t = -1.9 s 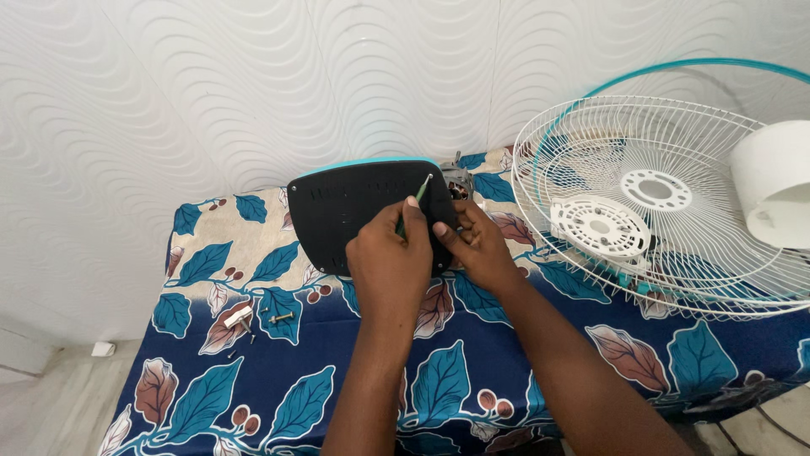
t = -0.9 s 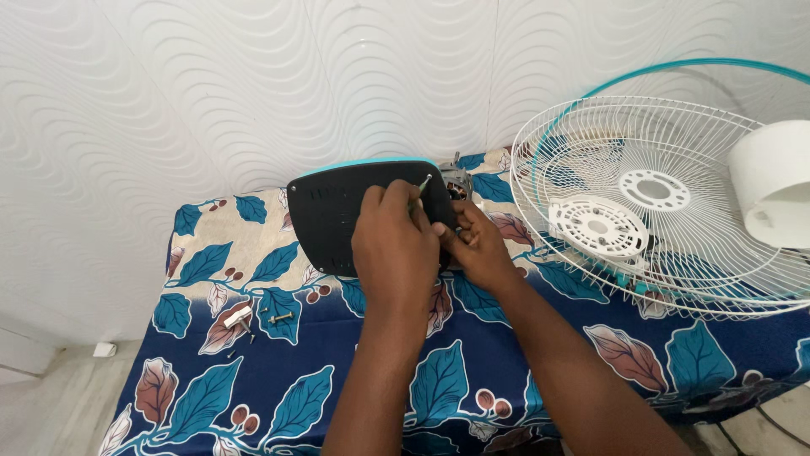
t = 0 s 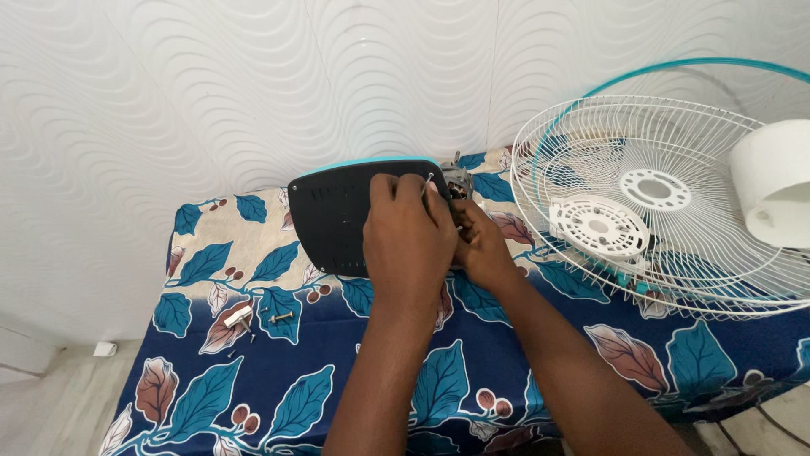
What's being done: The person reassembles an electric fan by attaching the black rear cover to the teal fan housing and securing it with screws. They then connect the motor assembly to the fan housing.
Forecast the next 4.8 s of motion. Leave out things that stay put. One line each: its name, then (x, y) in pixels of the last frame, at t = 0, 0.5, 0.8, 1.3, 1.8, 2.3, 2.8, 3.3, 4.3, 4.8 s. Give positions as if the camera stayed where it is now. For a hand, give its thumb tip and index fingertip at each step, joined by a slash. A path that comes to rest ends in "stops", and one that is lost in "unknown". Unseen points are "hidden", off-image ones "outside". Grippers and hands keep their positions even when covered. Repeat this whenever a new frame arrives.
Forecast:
left hand: (431, 187)/(422, 188) (433, 220)/(427, 199) (432, 205)/(429, 193) (411, 194)/(418, 188) (427, 198)/(421, 199) (409, 181)/(416, 183) (419, 187)/(439, 196) (423, 184)/(424, 200) (425, 185)/(425, 197) (428, 188)/(432, 196)

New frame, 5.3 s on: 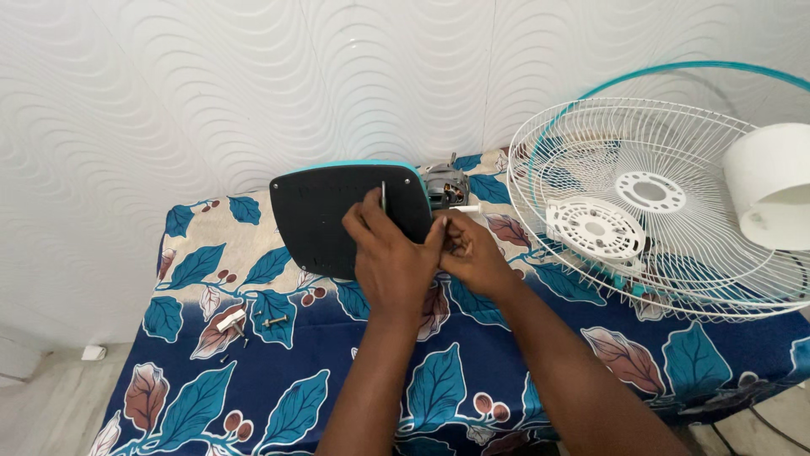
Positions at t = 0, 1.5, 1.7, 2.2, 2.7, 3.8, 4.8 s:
teal fan base with black bottom cover: (339, 214) (254, 203) (246, 209) (259, 211) (253, 219) (237, 222) (233, 222)
small green screwdriver: (383, 200) hidden hidden hidden (313, 227) (302, 231) (304, 230)
grey and black fan motor: (447, 187) (442, 194) (443, 194) (445, 195) (443, 193) (452, 186) (463, 191)
white plastic neck joint: hidden (396, 200) (396, 200) (396, 200) (396, 200) (396, 200) (416, 205)
left hand: (440, 217)/(371, 187) (269, 243)/(217, 237) (231, 250)/(180, 252) (255, 250)/(213, 252) (348, 207)/(346, 230) (335, 205)/(327, 222) (336, 206)/(328, 220)
right hand: (432, 252)/(428, 220) (453, 213)/(493, 205) (446, 222)/(490, 189) (446, 230)/(460, 193) (424, 248)/(427, 235) (455, 218)/(452, 202) (392, 214)/(420, 205)

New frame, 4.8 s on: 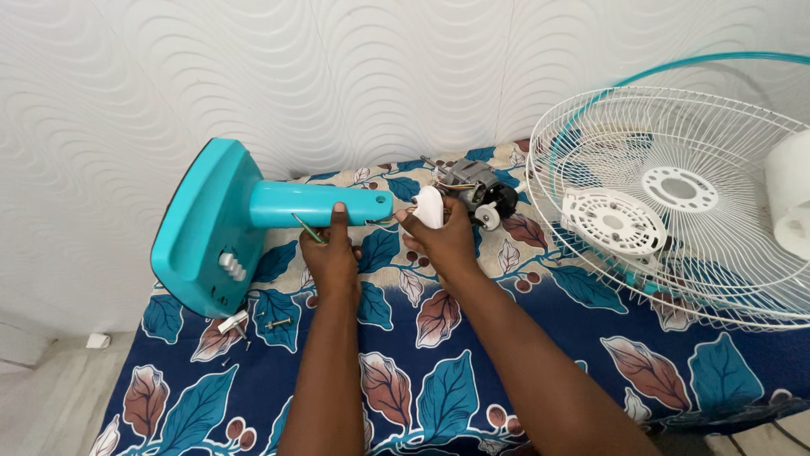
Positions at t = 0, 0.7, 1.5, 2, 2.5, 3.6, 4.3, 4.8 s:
small green screwdriver: (309, 229) (317, 231) (333, 226) (332, 224) (330, 220) stops
white plastic neck joint: (428, 208) (422, 212) (421, 207) (425, 205) (425, 204) (421, 199) (408, 200) (406, 201)
left hand: (342, 205)/(333, 219) (351, 210)/(337, 222) (387, 217)/(335, 215) (376, 208)/(340, 215) (375, 207)/(340, 212) (380, 204)/(358, 207) (379, 201)/(362, 204) (376, 200)/(359, 200)
right hand: (400, 214)/(430, 204) (424, 211)/(422, 205) (410, 217)/(420, 199) (399, 219)/(423, 196) (398, 217)/(422, 190) (405, 223)/(420, 196) stops

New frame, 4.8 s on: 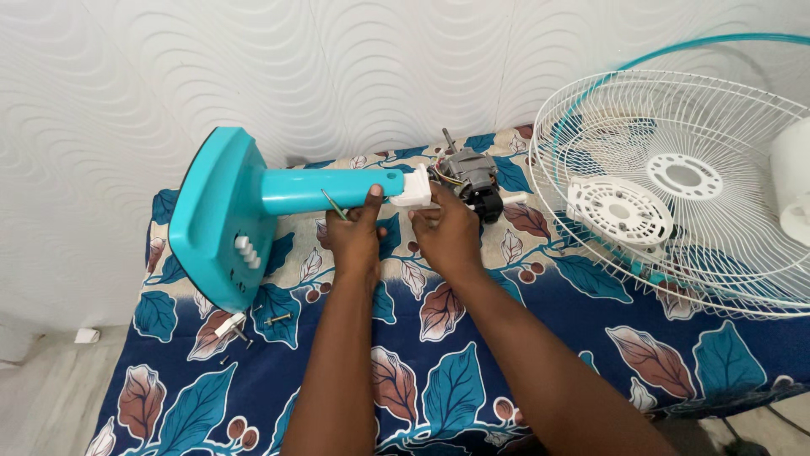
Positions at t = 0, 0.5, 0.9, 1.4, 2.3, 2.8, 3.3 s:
teal fan base with black bottom cover: (240, 213) (234, 216) (226, 219) (216, 221) (218, 222) stops
small green screwdriver: (335, 206) (328, 208) (322, 208) (317, 211) (324, 213) stops
grey and black fan motor: (470, 181) (465, 178) (459, 186) (468, 172) (468, 164) (477, 158) (467, 164)
left hand: (379, 188)/(360, 188) (372, 187)/(348, 184) (362, 185)/(337, 182) stops
right hand: (411, 213)/(418, 183) (453, 216)/(481, 148) (449, 208)/(470, 164) (452, 184)/(492, 166) (459, 182)/(494, 139) (471, 177)/(509, 149) (467, 185)/(498, 166)

